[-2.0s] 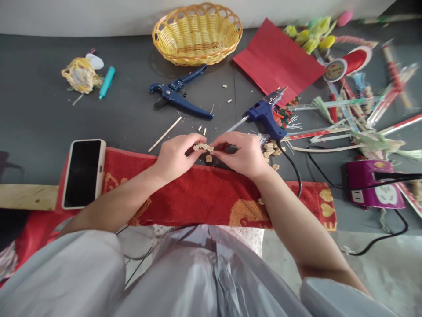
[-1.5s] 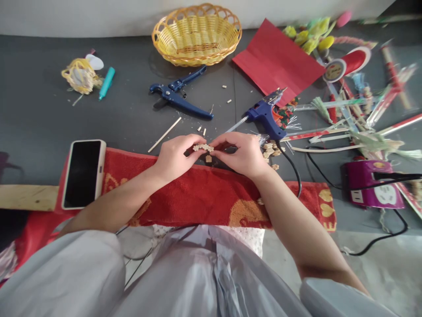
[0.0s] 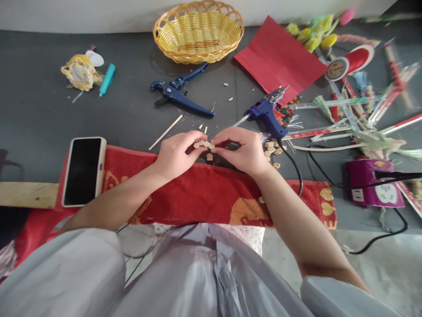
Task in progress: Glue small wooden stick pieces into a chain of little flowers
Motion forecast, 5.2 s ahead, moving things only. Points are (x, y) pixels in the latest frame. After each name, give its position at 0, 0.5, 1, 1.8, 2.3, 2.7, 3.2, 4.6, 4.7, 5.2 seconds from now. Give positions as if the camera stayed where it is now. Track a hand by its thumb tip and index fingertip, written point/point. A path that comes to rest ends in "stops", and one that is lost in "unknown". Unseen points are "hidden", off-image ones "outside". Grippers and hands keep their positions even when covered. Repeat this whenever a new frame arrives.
right hand: (212, 149)/(212, 146) (211, 149)/(212, 148) (212, 149)/(212, 148) (212, 149)/(213, 147) (212, 149)/(213, 147) (213, 149)/(213, 147) (213, 150)/(212, 147) (223, 152)/(222, 151) (223, 152)/(221, 150) (260, 118)/(273, 114)

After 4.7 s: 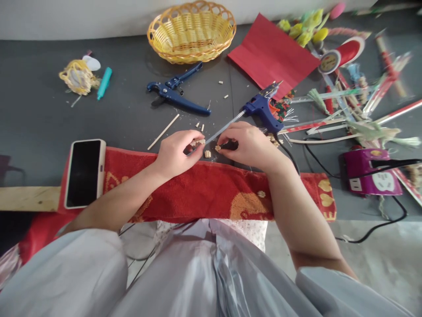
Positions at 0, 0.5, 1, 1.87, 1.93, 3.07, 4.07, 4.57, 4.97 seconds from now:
chain of wooden stick flowers: (198, 142) (197, 140) (197, 140) (184, 129) (184, 130) (182, 124) stops
blue hot glue gun: (260, 106) (260, 105) (259, 104) (289, 77) (291, 76) (241, 109) (237, 112) stops
left hand: (201, 145)/(202, 141) (200, 143)/(201, 138) (199, 142)/(202, 137) (191, 130)/(191, 126) (192, 131)/(191, 127) (189, 126)/(185, 122) stops
right hand: (220, 149)/(219, 147) (255, 114)/(268, 110) (258, 118)/(271, 108) (286, 91)/(280, 101) (285, 91)/(281, 103) (227, 130)/(240, 142) (222, 135)/(244, 149) stops

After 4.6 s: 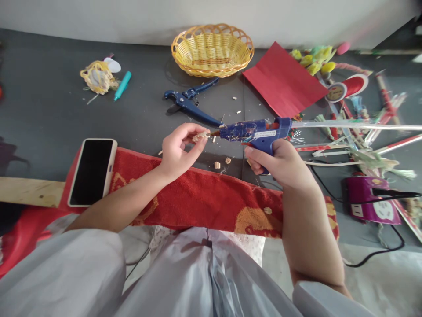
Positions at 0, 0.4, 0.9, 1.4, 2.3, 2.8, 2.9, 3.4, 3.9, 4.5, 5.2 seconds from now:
chain of wooden stick flowers: (201, 136) (201, 136) (201, 136) (201, 136) (201, 136) (201, 136) (201, 136) (202, 136) (202, 136) (203, 136) (208, 141)
blue hot glue gun: (260, 132) (260, 132) (260, 132) (260, 132) (260, 132) (260, 132) (260, 132) (261, 132) (261, 132) (292, 120) (272, 137)
left hand: (208, 140)/(205, 134) (208, 140)/(206, 134) (208, 141)/(206, 134) (208, 140)/(207, 133) (208, 140)/(207, 133) (208, 140)/(207, 133) (208, 139)/(206, 133) (208, 141)/(206, 134) (210, 141)/(206, 134) (208, 140)/(206, 134) (214, 145)/(213, 140)
right hand: (239, 149)/(256, 166) (239, 149)/(256, 166) (240, 149)/(257, 167) (239, 149)/(258, 168) (240, 149)/(258, 167) (239, 149)/(257, 167) (240, 149)/(258, 167) (240, 149)/(259, 167) (241, 149)/(259, 166) (284, 136)/(289, 123) (238, 161)/(236, 157)

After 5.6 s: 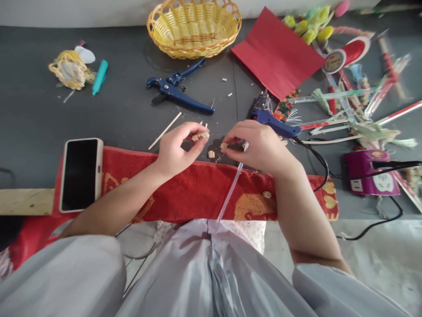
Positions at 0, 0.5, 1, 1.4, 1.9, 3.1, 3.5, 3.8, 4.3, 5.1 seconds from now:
chain of wooden stick flowers: (201, 135) (208, 143) stops
small wooden stick flower: (224, 145) (220, 143) (219, 144) stops
left hand: (208, 139)/(207, 132) (210, 146)/(212, 139) (209, 146)/(211, 140) stops
right hand: (225, 148)/(224, 147) (221, 146)/(219, 146) (220, 145)/(216, 145) (219, 145)/(214, 147) (218, 146)/(214, 146) (219, 144)/(215, 145) (218, 144)/(215, 146) (218, 145)/(215, 147) (218, 142)/(211, 143) (220, 144)/(225, 148)

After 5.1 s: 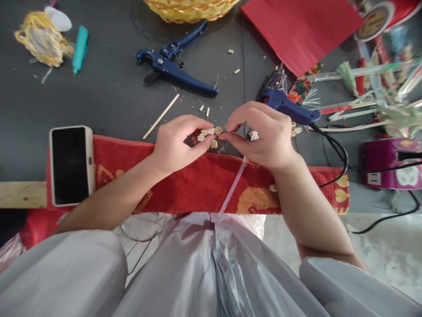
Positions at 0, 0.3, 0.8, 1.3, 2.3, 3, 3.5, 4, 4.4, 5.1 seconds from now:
chain of wooden stick flowers: (209, 132) (207, 129) (205, 122) (209, 126) (201, 113) (204, 109) (176, 93) (204, 121) (208, 128) (207, 131)
small wooden stick flower: (218, 130) (217, 127) (215, 121) (218, 126) (208, 109) (208, 107) (180, 88) (214, 121) (219, 128) (218, 132)
left hand: (210, 135)/(210, 130) (210, 132)/(208, 126) (210, 126)/(206, 118) (211, 131)/(210, 122) (208, 114)/(202, 113) (207, 113)/(201, 113) (180, 94)/(176, 96) (212, 127)/(206, 116) (213, 133)/(213, 124) (214, 137)/(210, 130)
right hand: (223, 132)/(228, 137) (225, 131)/(234, 131) (221, 130)/(221, 117) (214, 135)/(218, 137) (228, 121)/(222, 114) (268, 94)/(269, 103) (320, 79)/(311, 90) (233, 120)/(230, 123) (214, 138)/(213, 130) (215, 138)/(213, 135)

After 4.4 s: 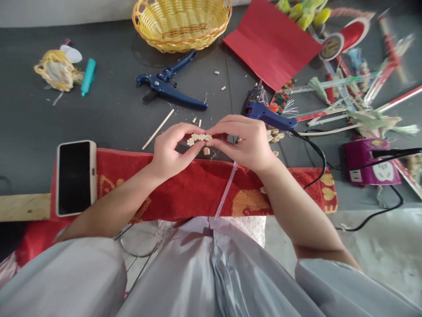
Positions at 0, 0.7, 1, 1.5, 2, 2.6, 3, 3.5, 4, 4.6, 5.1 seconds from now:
chain of wooden stick flowers: (199, 137) (198, 140) (197, 136) (192, 125) (191, 128) (194, 125) (198, 131) (200, 127) (200, 126) (200, 130) (198, 134)
small wooden stick flower: (208, 137) (208, 141) (207, 137) (202, 127) (202, 128) (203, 128) (207, 134) (209, 131) (210, 131) (209, 132) (207, 135)
left hand: (204, 142)/(204, 134) (204, 145)/(201, 139) (203, 141)/(203, 135) (196, 130)/(195, 120) (196, 133)/(198, 123) (198, 132)/(196, 120) (203, 138)/(201, 123) (206, 141)/(200, 124) (206, 141)/(198, 127) (204, 140)/(199, 122) (201, 139)/(202, 133)
right hand: (204, 146)/(204, 139) (205, 146)/(205, 143) (204, 143)/(204, 140) (217, 139)/(203, 130) (212, 146)/(192, 133) (216, 145)/(206, 145) (209, 139)/(207, 133) (210, 136)/(210, 131) (210, 138)/(210, 131) (211, 138)/(210, 132) (204, 142)/(205, 136)

